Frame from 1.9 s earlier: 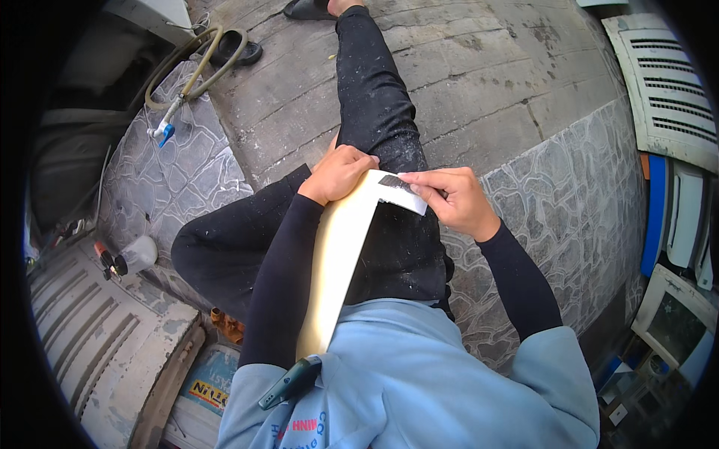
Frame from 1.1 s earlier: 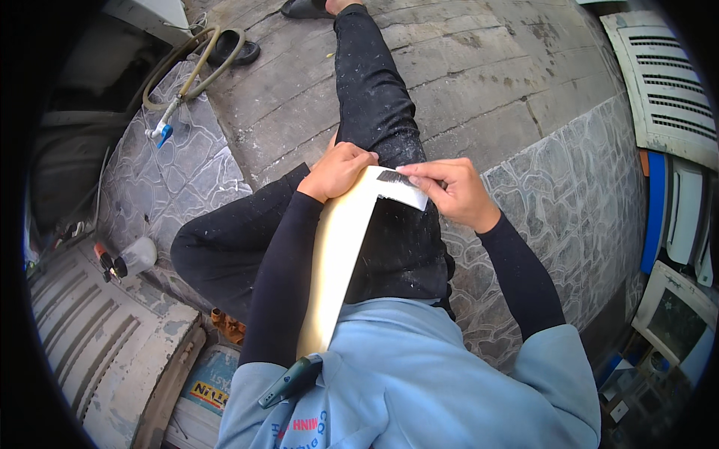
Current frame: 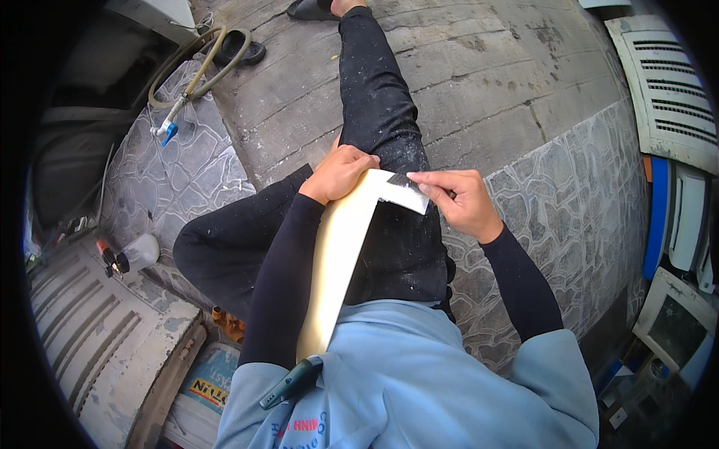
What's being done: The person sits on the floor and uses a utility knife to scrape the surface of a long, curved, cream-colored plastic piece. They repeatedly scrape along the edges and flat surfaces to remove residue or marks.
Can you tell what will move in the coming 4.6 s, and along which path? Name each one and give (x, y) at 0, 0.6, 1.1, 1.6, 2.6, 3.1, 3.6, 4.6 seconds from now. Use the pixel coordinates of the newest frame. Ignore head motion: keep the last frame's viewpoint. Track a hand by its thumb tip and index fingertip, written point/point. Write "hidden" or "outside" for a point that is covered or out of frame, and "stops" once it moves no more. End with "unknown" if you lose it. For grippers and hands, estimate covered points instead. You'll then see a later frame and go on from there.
dark utility knife blade: (407, 182) (407, 174) (409, 171) (404, 183) (409, 184) (413, 157) (402, 172) (391, 167)
right hand: (423, 184)/(412, 175) (424, 175)/(414, 165) (426, 174)/(415, 165) (422, 178)/(410, 170) (428, 181)/(428, 174) (424, 160)/(425, 155) (413, 175)/(417, 174) (410, 162)/(392, 160)

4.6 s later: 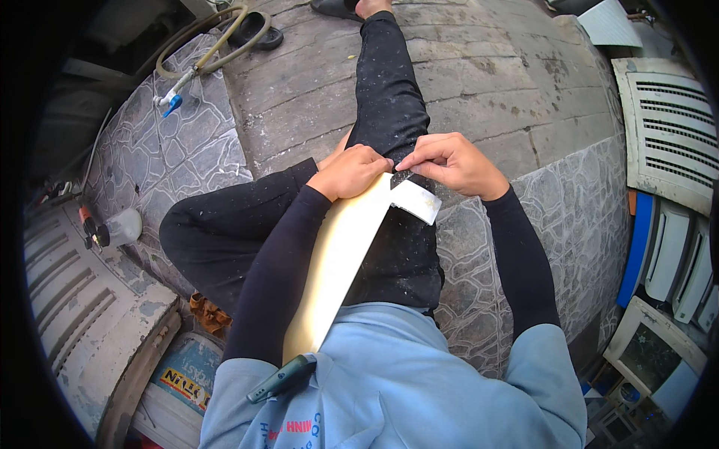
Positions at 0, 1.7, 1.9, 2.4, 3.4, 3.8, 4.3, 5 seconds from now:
dark utility knife blade: (402, 175) (400, 189) (401, 193) (407, 193) (419, 189) (422, 179) (420, 182) (417, 177)
right hand: (420, 173)/(404, 169) (407, 176)/(393, 173) (411, 182)/(397, 180) (416, 183)/(401, 180) (431, 193)/(434, 191) (429, 182)/(435, 187) (425, 189)/(429, 189) (428, 183)/(420, 173)

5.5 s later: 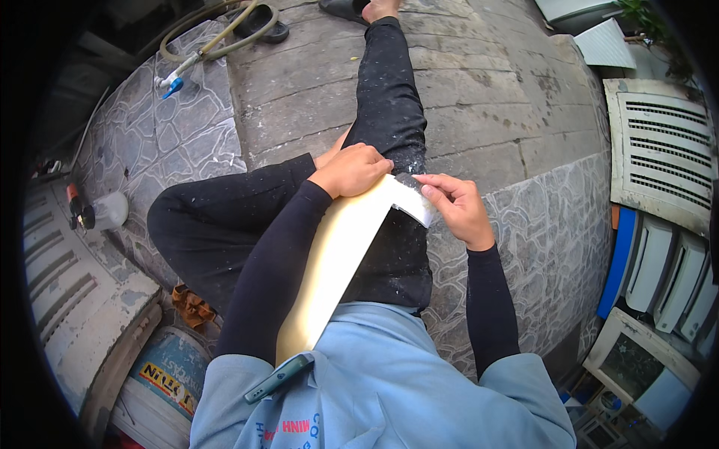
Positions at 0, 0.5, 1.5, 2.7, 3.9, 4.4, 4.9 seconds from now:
right hand: (425, 187)/(416, 179) (428, 188)/(429, 184) (426, 183)/(415, 184) (425, 189)/(419, 179) (431, 185)/(430, 179) (425, 188)/(427, 184) (426, 191)/(429, 189)

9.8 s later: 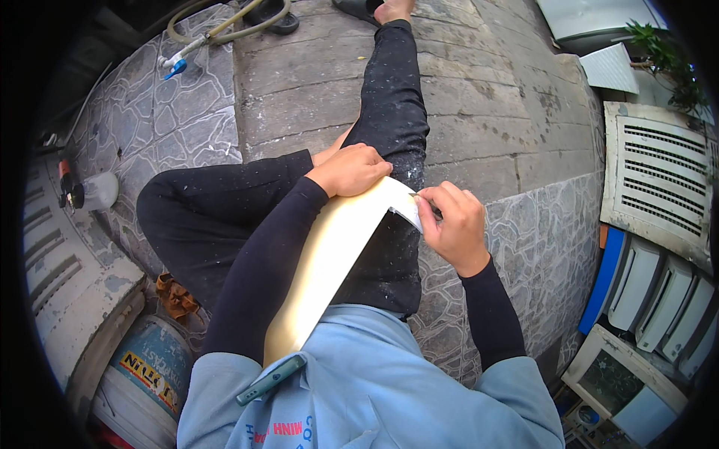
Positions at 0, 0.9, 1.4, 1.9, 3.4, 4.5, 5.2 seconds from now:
dark utility knife blade: (419, 196) (421, 196) (420, 196) (421, 195) (421, 195) (449, 181) (414, 185)
right hand: (420, 199)/(425, 200) (422, 199)/(426, 199) (421, 199)/(426, 200) (421, 200)/(426, 200) (422, 200)/(426, 200) (446, 186)/(448, 181) (428, 185)/(418, 185)

